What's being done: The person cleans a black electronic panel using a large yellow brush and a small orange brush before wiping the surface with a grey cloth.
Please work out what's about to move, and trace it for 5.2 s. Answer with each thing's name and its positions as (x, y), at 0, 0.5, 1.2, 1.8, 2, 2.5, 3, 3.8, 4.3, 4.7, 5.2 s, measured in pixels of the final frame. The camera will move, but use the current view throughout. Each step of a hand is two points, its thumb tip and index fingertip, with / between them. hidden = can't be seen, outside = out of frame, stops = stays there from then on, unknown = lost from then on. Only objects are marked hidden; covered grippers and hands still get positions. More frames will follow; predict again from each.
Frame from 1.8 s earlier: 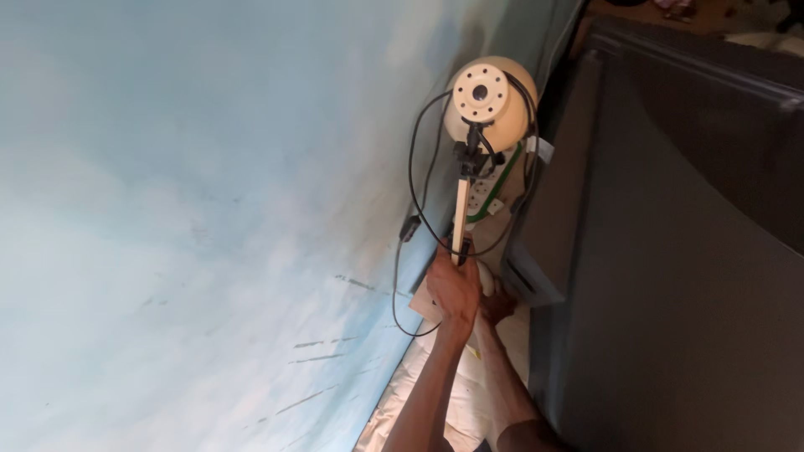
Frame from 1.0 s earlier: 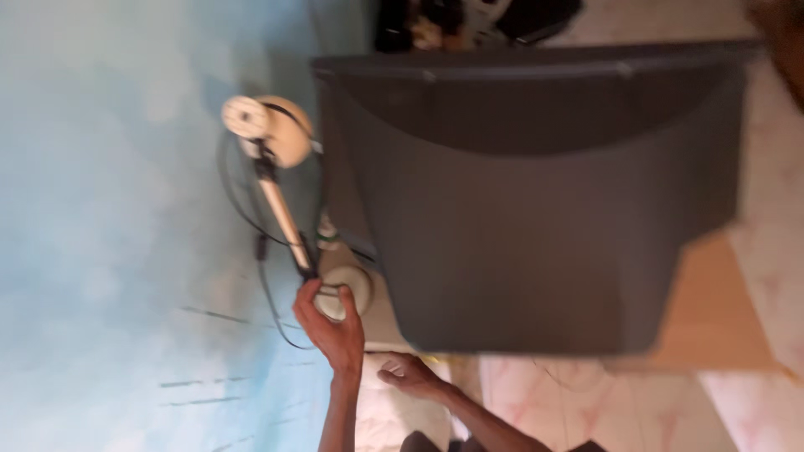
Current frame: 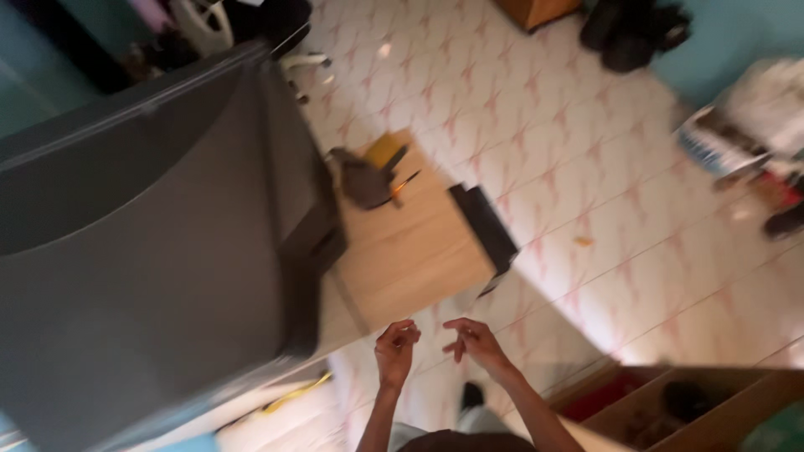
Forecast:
left hand: (410, 331)/(410, 323) (461, 243)/(467, 247) (446, 194)/(445, 193) (426, 124)/(419, 121) (413, 91)/(410, 90) (364, 49)/(373, 60) (349, 23)/(347, 41) (419, 26)/(420, 41) (476, 59)/(475, 73) (517, 109)/(515, 125) (528, 180)/(531, 199)
right hand: (458, 324)/(446, 330) (585, 266)/(572, 247) (550, 147)/(540, 151) (487, 66)/(480, 75) (456, 45)/(451, 55) (372, 30)/(366, 47) (334, 25)/(326, 45) (400, 54)/(408, 69) (424, 99)/(427, 115) (449, 130)/(449, 144) (476, 144)/(475, 152)

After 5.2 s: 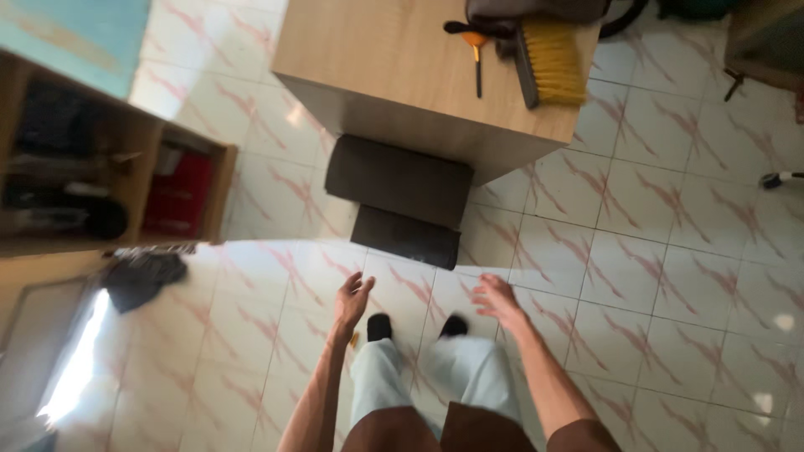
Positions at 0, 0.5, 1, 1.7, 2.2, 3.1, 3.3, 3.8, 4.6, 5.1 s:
slim black computer case: (404, 237) (417, 242) (411, 245) (423, 256) (417, 260) (441, 264) (443, 259) (452, 254) (440, 256) (425, 260)
left hand: (375, 281)/(363, 273) (383, 237)/(370, 231) (365, 229)/(348, 233) (374, 250)/(383, 254) (378, 255)/(386, 259) (379, 253)/(394, 252) (380, 248)/(391, 249) (383, 235)/(397, 232) (363, 218)/(377, 219) (284, 163)/(306, 174)
right hand: (480, 279)/(479, 277) (463, 249)/(477, 250) (466, 246)/(475, 244) (484, 240)/(484, 248) (482, 248)/(483, 255) (510, 242)/(508, 252) (512, 239)/(508, 250) (517, 239)/(514, 255) (564, 283)/(564, 284) (577, 284)/(579, 281)

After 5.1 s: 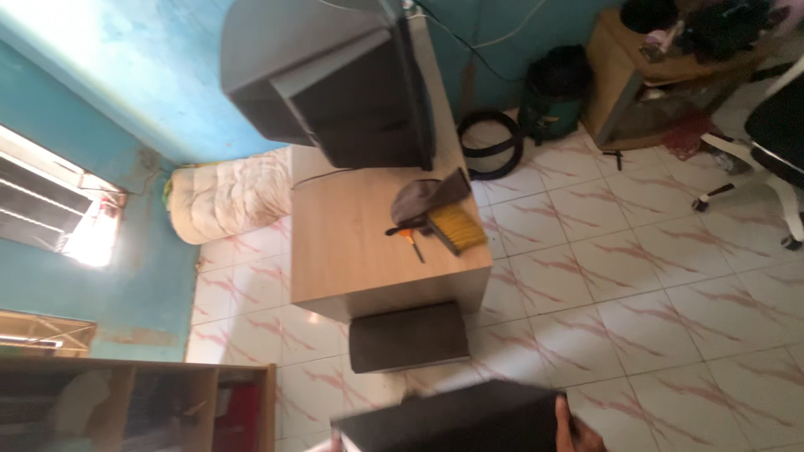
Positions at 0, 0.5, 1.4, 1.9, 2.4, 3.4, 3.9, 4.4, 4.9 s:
slim black computer case: (452, 422) (406, 339) (376, 333) (365, 345) (353, 335) (386, 297) (373, 278) (360, 286) (351, 294)
small orange brush: (412, 241) (412, 241) (412, 241) (412, 241) (412, 241) (412, 241) (412, 241) (447, 274) (458, 260)
left hand: (335, 388)/(349, 389) (300, 288)/(312, 299) (303, 287)/(316, 284) (298, 299)/(311, 297) (293, 294)/(306, 292) (301, 247)/(305, 242) (316, 231)/(291, 221) (365, 288)/(332, 289) (360, 304)/(326, 314)
right hand: (556, 393)/(562, 390) (502, 317)/(498, 338) (443, 316)/(448, 326) (427, 307)/(439, 318) (415, 297)/(432, 301) (439, 298)/(455, 296) (471, 313)/(473, 308) (459, 311)/(464, 311) (476, 285)/(478, 286)

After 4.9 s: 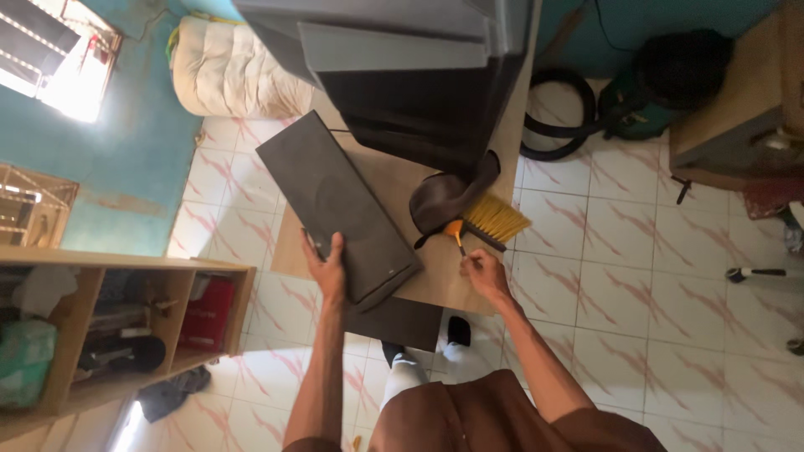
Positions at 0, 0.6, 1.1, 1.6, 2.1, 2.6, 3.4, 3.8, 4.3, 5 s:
slim black computer case: (339, 207) (360, 202) (349, 224) (347, 236) (346, 247) stops
small orange brush: (457, 236) (458, 227) (458, 211) (472, 239) (472, 256) (472, 256) (472, 256) (467, 256) (463, 252) (426, 262)
grey cloth: (448, 198) (448, 198) (448, 198) (448, 198) (461, 197) (480, 107) outside stops
left hand: (339, 235)/(303, 226) (306, 154)/(271, 138) (289, 201)/(262, 194) (280, 229)/(251, 228) (359, 292)/(319, 239) (394, 305)/(366, 242) (389, 296)/(357, 238) (394, 300)/(362, 241) (393, 299)/(357, 243) (363, 328)/(340, 315)
right hand: (464, 258)/(466, 258) (451, 258)/(448, 257) (464, 241)/(462, 239) (483, 259)/(486, 254) (466, 205)/(468, 194) (539, 61)/(550, 65) (492, 219)/(503, 224) (466, 270)/(471, 271) (479, 260)/(479, 250) (432, 259)/(431, 246)

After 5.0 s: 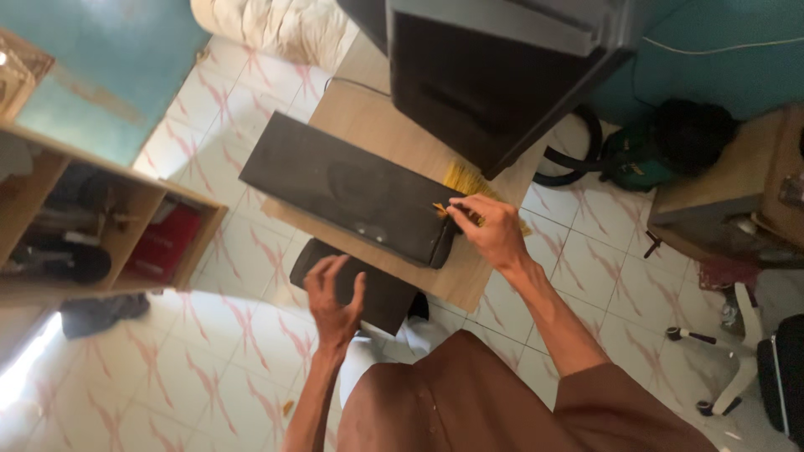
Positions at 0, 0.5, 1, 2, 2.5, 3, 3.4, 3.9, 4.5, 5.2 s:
large yellow brush: (477, 192) (477, 192) (492, 206) (440, 193) (374, 208) (331, 185) (346, 181) (374, 177) (342, 183) (461, 207)
small orange brush: (448, 211) (417, 275) (364, 264) (330, 257) (302, 299) (297, 305) (294, 307) (296, 297) (286, 297) (273, 158)
left hand: (362, 274)/(344, 254) (414, 285)/(411, 275) (378, 274)/(377, 270) (361, 269)/(330, 254) (335, 305)/(307, 293) (332, 311)/(306, 300) (329, 314)/(304, 303) (329, 305)/(305, 294) (324, 302)/(299, 291) (311, 195)/(282, 172)
right hand: (451, 212)/(452, 201) (431, 278)/(426, 267) (486, 250)/(498, 207) (457, 221)/(466, 190) (404, 232)/(412, 207) (347, 214)/(356, 183) (364, 188)/(382, 165) (386, 195)/(396, 174) (356, 185)/(374, 178) (461, 234)/(493, 236)

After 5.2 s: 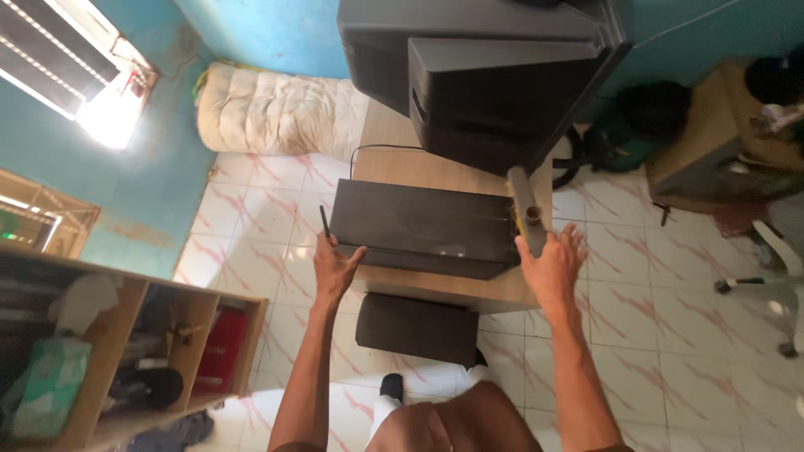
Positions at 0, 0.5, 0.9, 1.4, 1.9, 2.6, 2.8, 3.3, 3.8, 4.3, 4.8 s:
slim black computer case: (427, 226) (399, 224) (391, 212) stops
large yellow brush: (524, 211) (497, 218) (341, 200) (480, 217) (425, 200) (453, 207) (550, 222) (345, 215) (356, 255) (379, 262) (382, 277)
small orange brush: (325, 223) (326, 225) (295, 240) (297, 241) (292, 243) (288, 245) (293, 238) (291, 243) (295, 274) (319, 272) (326, 282)
left hand: (364, 249)/(333, 235) (364, 247)/(330, 247) (329, 257)/(317, 252) (319, 262)/(316, 253) (314, 267)/(314, 247) (310, 271)/(311, 254) (317, 268)/(310, 260) (325, 261)/(311, 261) (331, 267)/(325, 263) (354, 269)/(351, 267) (364, 278)/(357, 285)
right hand: (519, 241)/(548, 234) (475, 244)/(500, 208) (339, 219)/(357, 194) (485, 238)/(504, 221) (411, 234)/(430, 198) (458, 225)/(473, 212) (537, 245)/(562, 224) (354, 261)/(358, 221) (374, 296)/(401, 280) (375, 276)/(377, 271) (383, 281)/(381, 286)

